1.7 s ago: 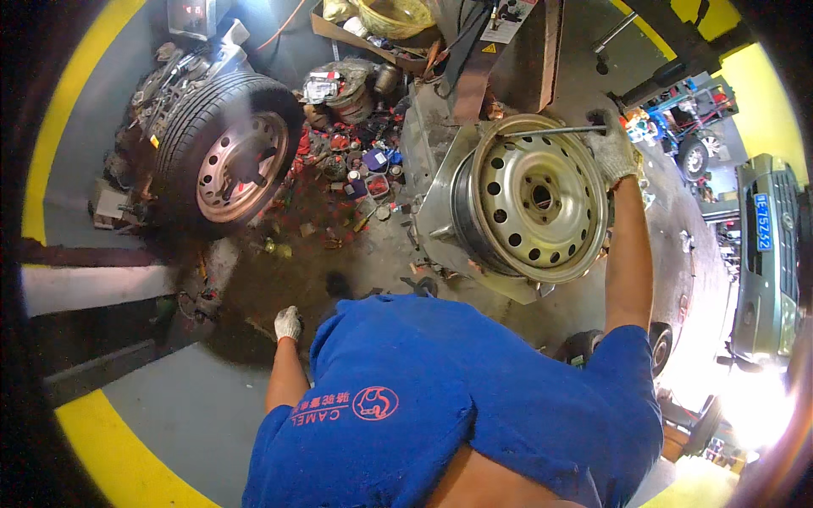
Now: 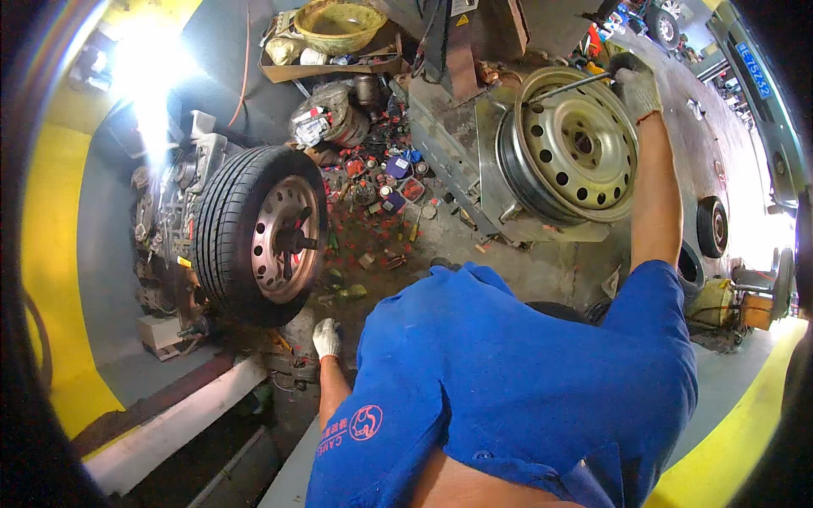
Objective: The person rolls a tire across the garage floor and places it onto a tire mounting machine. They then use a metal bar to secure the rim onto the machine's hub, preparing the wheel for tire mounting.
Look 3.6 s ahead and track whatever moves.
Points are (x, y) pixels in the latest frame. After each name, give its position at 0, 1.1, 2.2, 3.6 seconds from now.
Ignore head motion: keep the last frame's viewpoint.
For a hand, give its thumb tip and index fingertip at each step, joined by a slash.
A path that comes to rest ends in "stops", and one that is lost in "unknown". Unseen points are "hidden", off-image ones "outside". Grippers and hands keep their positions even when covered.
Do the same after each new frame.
thin metal bar tool: (572, 86) (323, 377) (166, 240) (148, 261)
left hand: (328, 318)/(333, 321) (345, 379)/(348, 380) (178, 245)/(175, 245) (206, 265)/(212, 279)
right hand: (620, 73)/(613, 66) (536, 97)/(541, 93) (358, 267)/(366, 260) (393, 400)/(399, 409)

